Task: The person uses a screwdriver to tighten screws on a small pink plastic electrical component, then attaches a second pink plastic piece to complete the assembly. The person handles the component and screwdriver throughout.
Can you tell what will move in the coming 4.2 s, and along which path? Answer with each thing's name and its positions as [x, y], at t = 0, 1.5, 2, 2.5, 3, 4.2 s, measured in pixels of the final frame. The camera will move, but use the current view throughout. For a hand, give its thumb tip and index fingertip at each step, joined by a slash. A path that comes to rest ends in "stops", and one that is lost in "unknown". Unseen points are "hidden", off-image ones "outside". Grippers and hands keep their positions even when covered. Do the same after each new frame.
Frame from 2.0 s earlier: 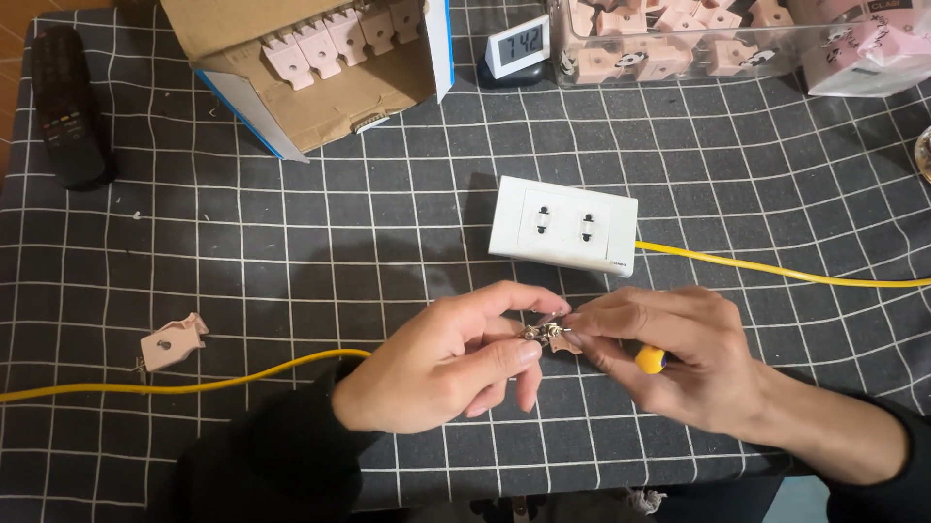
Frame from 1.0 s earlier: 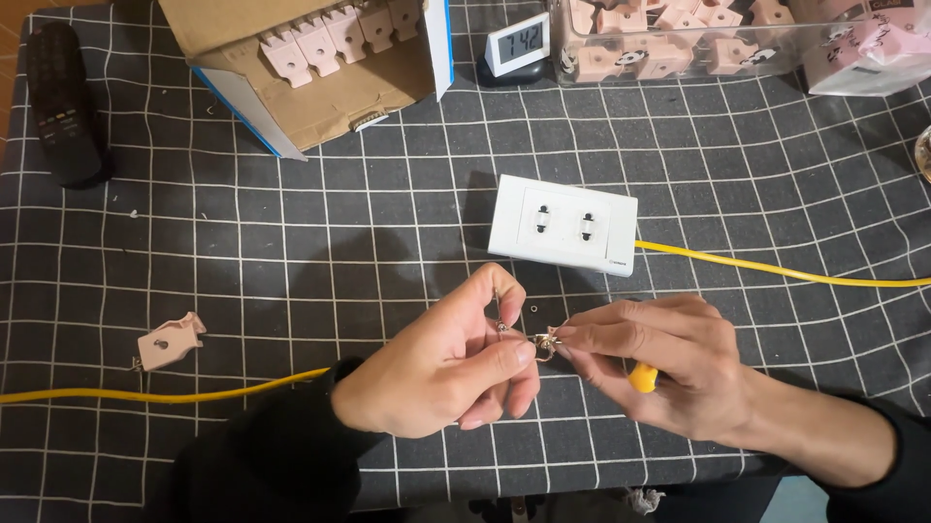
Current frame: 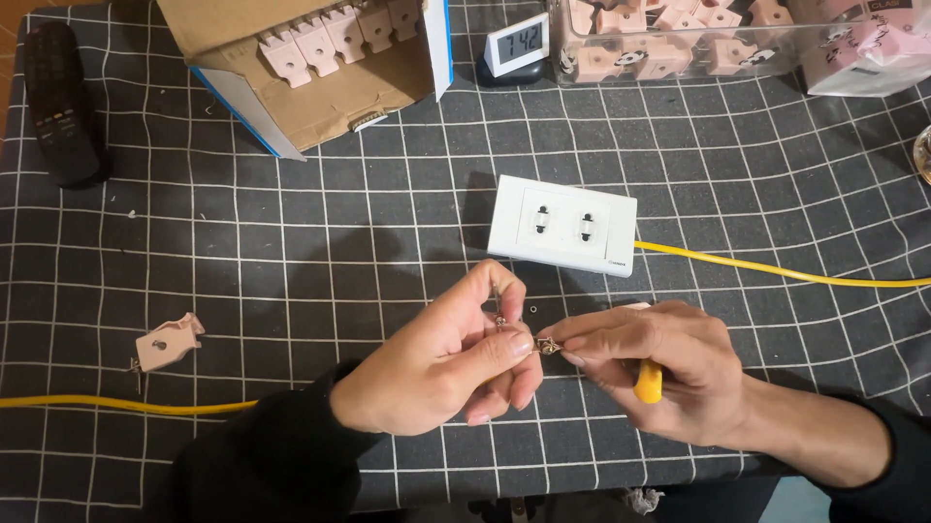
yellow and blue screwdriver: [649, 382] [660, 385] [638, 351] [803, 278] [720, 331] [689, 285]
yellow cable with metal prongs: [240, 405] [263, 354] [263, 354] [240, 359] stops
left hand: [529, 338]/[512, 335] [535, 348]/[551, 339] [539, 341]/[544, 332] [523, 324]/[523, 306] [524, 314]/[517, 297] [512, 296]/[500, 287]
right hand: [591, 360]/[578, 355] [584, 369]/[582, 363] [581, 349]/[578, 331] [885, 291]/[755, 264] [784, 356]/[764, 314] [723, 328]/[736, 281]

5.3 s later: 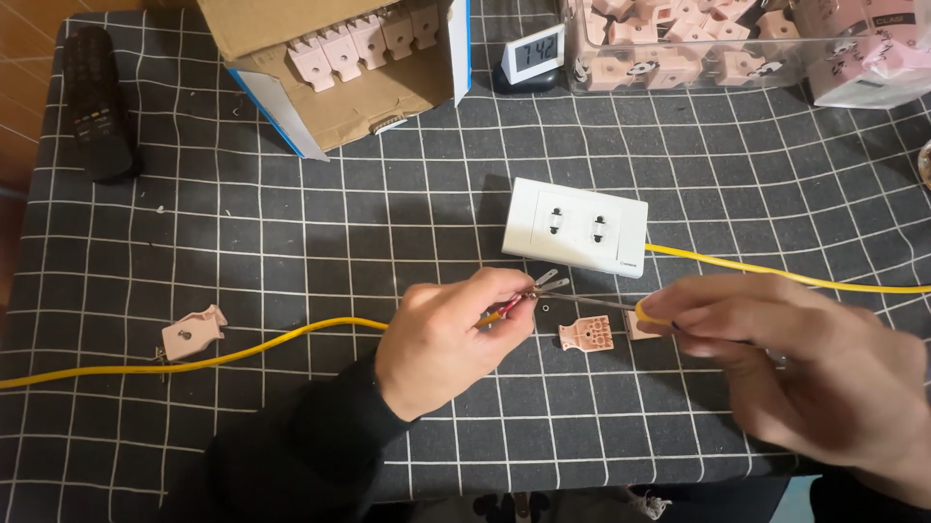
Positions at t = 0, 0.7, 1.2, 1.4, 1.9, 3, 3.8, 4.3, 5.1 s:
yellow and blue screwdriver: [652, 309] [656, 305] [643, 300] [641, 296] [636, 303] [635, 329] [626, 317] [640, 319] [716, 295]
yellow cable with metal prongs: [271, 343] [270, 344] [268, 346] [269, 342] [270, 345] [275, 347] [278, 344] [276, 350] [288, 336]
left hand: [523, 300]/[522, 288] [513, 295]/[517, 292] [509, 294]/[512, 291] [509, 293]/[511, 290] [512, 299]/[512, 302] [514, 308]/[516, 307] [511, 303]/[513, 300] [521, 313]/[523, 311] [537, 301]/[536, 284]
right hand: [710, 324]/[683, 328] [698, 342]/[690, 285] [670, 322]/[677, 267] [679, 320]/[669, 281] [656, 322]/[638, 270] [638, 351]/[691, 340] [677, 333]/[663, 310] [632, 361]/[678, 305] [696, 254]/[710, 281]

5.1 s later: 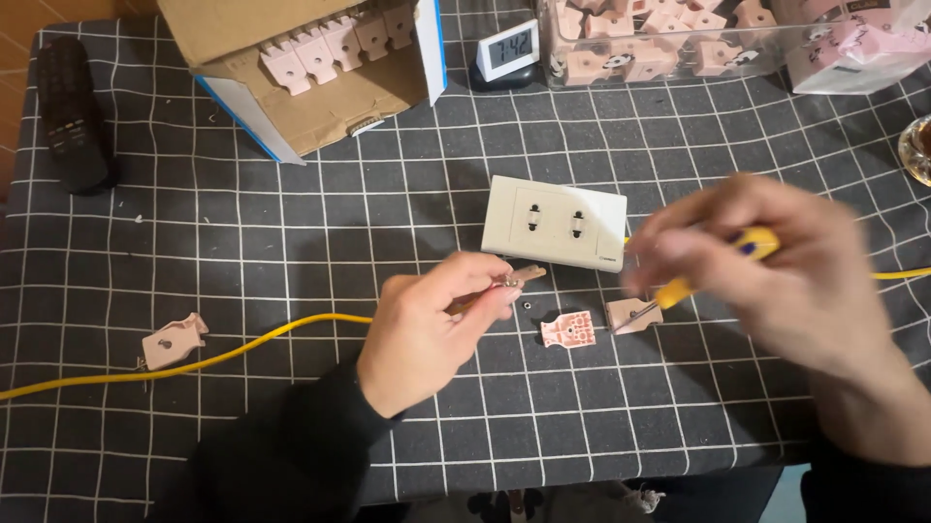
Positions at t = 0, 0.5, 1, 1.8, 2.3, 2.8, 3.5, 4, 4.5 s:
yellow and blue screwdriver: [684, 285] [625, 311] hidden hidden [631, 315] stops
yellow cable with metal prongs: [258, 341] [262, 361] [258, 350] [252, 349] [258, 354] [258, 347] [262, 349] [263, 353] [272, 352]
pink plug half with ribbed interior: [569, 330] [569, 330] [569, 330] [569, 330] [544, 320] [538, 314] [540, 321] stops
left hand: [511, 297]/[509, 280] [517, 320]/[519, 314] [512, 318]/[519, 333] [494, 301]/[506, 312] [528, 337]/[518, 343] [523, 328]/[527, 317] [525, 324]/[518, 338] [529, 333]/[535, 317] [529, 326]/[537, 316]
right hand: [663, 245]/[679, 271] [567, 313]/[547, 301] [606, 292]/[553, 308] [588, 355]/[580, 309] [563, 353]/[551, 311] [552, 345]/[552, 308] [546, 338]/[540, 321] [552, 332]/[529, 318] [553, 325]/[541, 312]

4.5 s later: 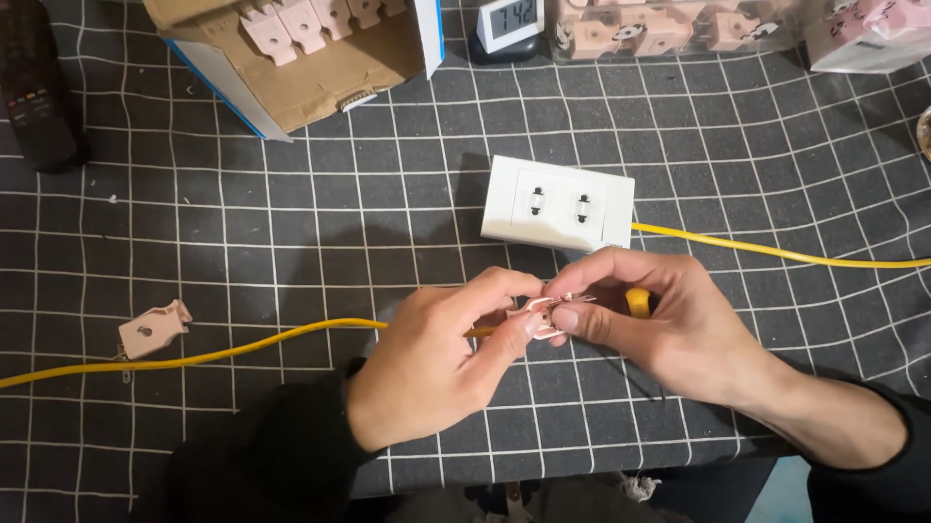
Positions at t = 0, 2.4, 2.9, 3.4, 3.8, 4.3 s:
yellow and blue screwdriver: [639, 304] [653, 270] [652, 267] [649, 277] [660, 255] [669, 235]
yellow cable with metal prongs: [256, 346] [252, 357] [251, 354] [257, 354] [248, 345] [259, 324]
pink plug half with ribbed interior: [540, 317] [554, 291] [548, 288] [549, 299] [561, 270] [567, 247]
right hand: [559, 317]/[546, 303] [566, 286]/[561, 259] [563, 286]/[555, 259] [561, 291]/[557, 268] [560, 272]/[561, 238] [575, 259]/[569, 225]

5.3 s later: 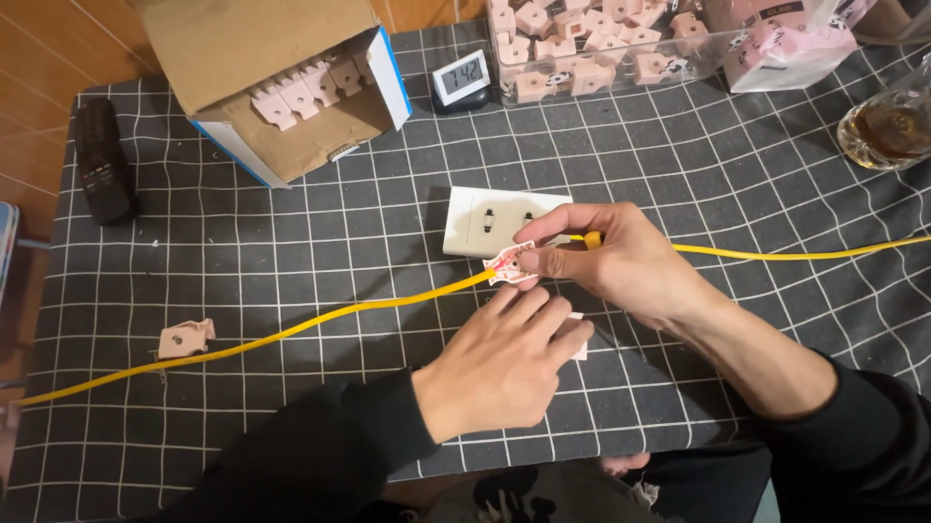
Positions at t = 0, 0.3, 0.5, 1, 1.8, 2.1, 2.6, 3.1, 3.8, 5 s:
yellow and blue screwdriver: [594, 241] [592, 240] [590, 237] [584, 239] [579, 253] [578, 250] [575, 255] [576, 260] [577, 256] [580, 254]
pink plug half with ribbed interior: [511, 263] [510, 262] [509, 259] [506, 263] [504, 278] [506, 278] [498, 281] [497, 282] [498, 279] [507, 282]
pink plug cover with screw: [576, 340] [566, 359] [558, 348] [550, 352] [491, 260] [496, 257] [499, 275] [497, 276] [497, 272] [506, 275]
left hand: [553, 356]/[580, 329] [538, 345]/[540, 348] [543, 352]/[541, 343] [549, 383]/[542, 324] [503, 280]/[484, 249] [508, 281]/[480, 249] [509, 278]/[483, 262] [503, 281]/[489, 261] [491, 292]/[486, 258] [503, 282]/[489, 271]
right hand: [523, 259]/[515, 244] [522, 257]/[513, 243] [521, 255]/[512, 242] [522, 257]/[509, 243] [517, 265]/[504, 253] [524, 245]/[509, 259] [514, 251]/[500, 262] [510, 280]/[498, 258] [511, 270]/[503, 256] [520, 259]/[520, 262]

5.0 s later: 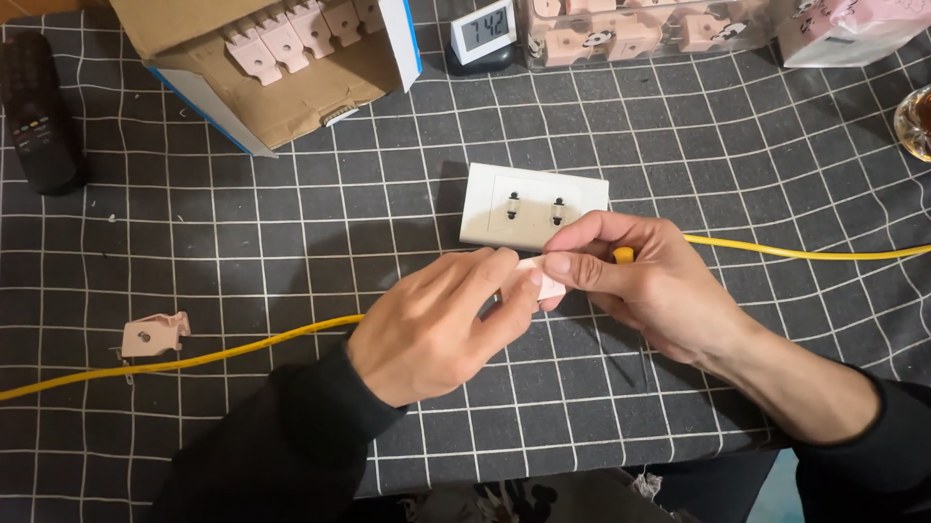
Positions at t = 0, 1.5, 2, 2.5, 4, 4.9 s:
yellow and blue screwdriver: [624, 257] hidden [605, 309] [600, 310] [709, 290] [650, 313]
yellow cable with metal prongs: [262, 344] [225, 388] [229, 384] [223, 385] [243, 359] [243, 361]
pink plug half with ribbed interior: [540, 288] [519, 268] [530, 281] [524, 290] [562, 343] [557, 330]
pink plug cover with screw: [538, 279] [518, 261] [528, 274] [522, 280] [561, 338] [555, 324]
left hand: [539, 290]/[525, 278] [508, 277]/[522, 269] [515, 290]/[518, 284] [520, 311]/[521, 291] [559, 362]/[592, 348] [552, 354]/[580, 329]
right hand: [552, 260]/[551, 263] [531, 298]/[527, 283] [537, 301]/[560, 273] [540, 304]/[534, 263] [780, 278]/[840, 267] [714, 325]/[645, 276]

